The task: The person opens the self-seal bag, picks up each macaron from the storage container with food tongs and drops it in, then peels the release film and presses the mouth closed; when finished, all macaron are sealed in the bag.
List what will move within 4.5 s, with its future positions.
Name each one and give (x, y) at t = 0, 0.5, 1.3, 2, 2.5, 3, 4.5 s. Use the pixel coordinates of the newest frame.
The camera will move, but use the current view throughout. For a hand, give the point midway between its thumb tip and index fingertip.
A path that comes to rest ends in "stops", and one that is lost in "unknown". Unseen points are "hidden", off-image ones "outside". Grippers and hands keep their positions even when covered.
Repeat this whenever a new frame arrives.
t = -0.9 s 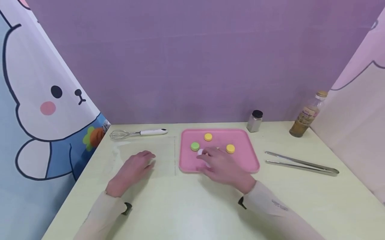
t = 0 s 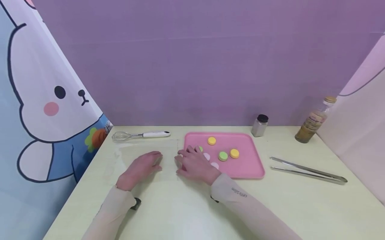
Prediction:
clear plastic self-seal bag: (154, 148) (154, 148) (154, 150) (156, 151) (156, 159) (153, 159) (151, 159)
left hand: (160, 162) (160, 163) (158, 164) (158, 160) (155, 156) (154, 152) (152, 152)

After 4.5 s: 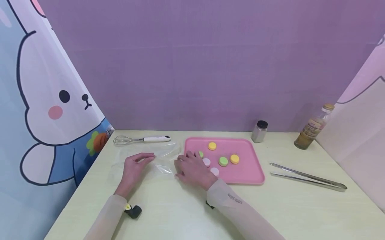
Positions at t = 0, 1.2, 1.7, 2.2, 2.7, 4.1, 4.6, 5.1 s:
right hand: (175, 173) (206, 167) (242, 178) (272, 190) (301, 197) unknown

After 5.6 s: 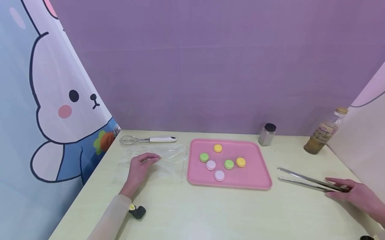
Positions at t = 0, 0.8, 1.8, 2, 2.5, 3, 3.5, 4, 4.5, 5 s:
metal food tongs: (317, 183) (314, 183) (307, 179) (301, 180) (288, 181) (277, 176) (269, 173) (268, 173) (270, 173) (261, 172)
yellow macaron: (241, 162) (241, 162) (241, 162) (241, 162) (241, 162) (241, 162) (241, 162) (241, 162) (242, 161) (231, 160)
right hand: (326, 187) (325, 191) (318, 190) (312, 191) (298, 188) (286, 183) (278, 180) (277, 180) (279, 180) (269, 181)

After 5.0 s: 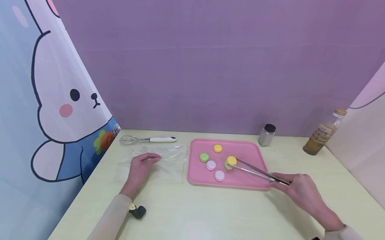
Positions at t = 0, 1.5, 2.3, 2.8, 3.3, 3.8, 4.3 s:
metal food tongs: (262, 172) (190, 166) (179, 167) (174, 170) (176, 171) (195, 167) (218, 166)
yellow macaron: (232, 161) (165, 162) (155, 166) (151, 170) stops
right hand: (269, 181) (199, 170) (186, 172) (182, 174) (184, 176) (204, 172) (227, 172)

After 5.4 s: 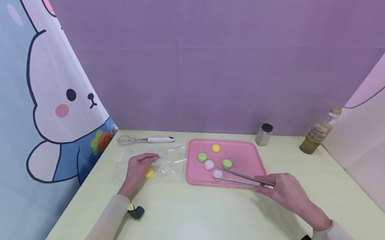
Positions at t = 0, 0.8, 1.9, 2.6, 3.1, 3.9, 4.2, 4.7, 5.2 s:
metal food tongs: (244, 180) (245, 182) (228, 174) (194, 165) (178, 163) (170, 163) (173, 164) (182, 163) (197, 163)
pale lilac macaron: (218, 175) (218, 175) (201, 168) (171, 161) (156, 162) (152, 165) stops
right hand: (255, 185) (253, 188) (236, 179) (203, 168) (187, 168) (178, 168) (182, 168) (191, 167) (204, 169)

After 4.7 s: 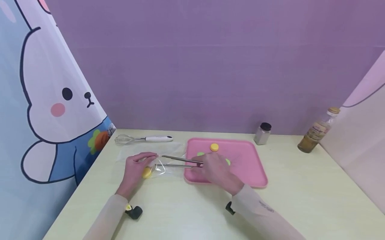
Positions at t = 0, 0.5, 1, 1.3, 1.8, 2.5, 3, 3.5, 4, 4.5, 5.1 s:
metal food tongs: (180, 163) (195, 163) (212, 169) (221, 173) (240, 181) (255, 176) (251, 174) (249, 173) (249, 173) (248, 173) (221, 170)
green macaron: (228, 162) (228, 162) (228, 162) (228, 162) (228, 162) (228, 162) (228, 162) (225, 163) (226, 163) (223, 162) (195, 161)
right hand: (190, 167) (203, 168) (220, 175) (230, 179) (250, 188) (264, 184) (259, 180) (255, 181) (256, 181) (255, 180) (228, 177)

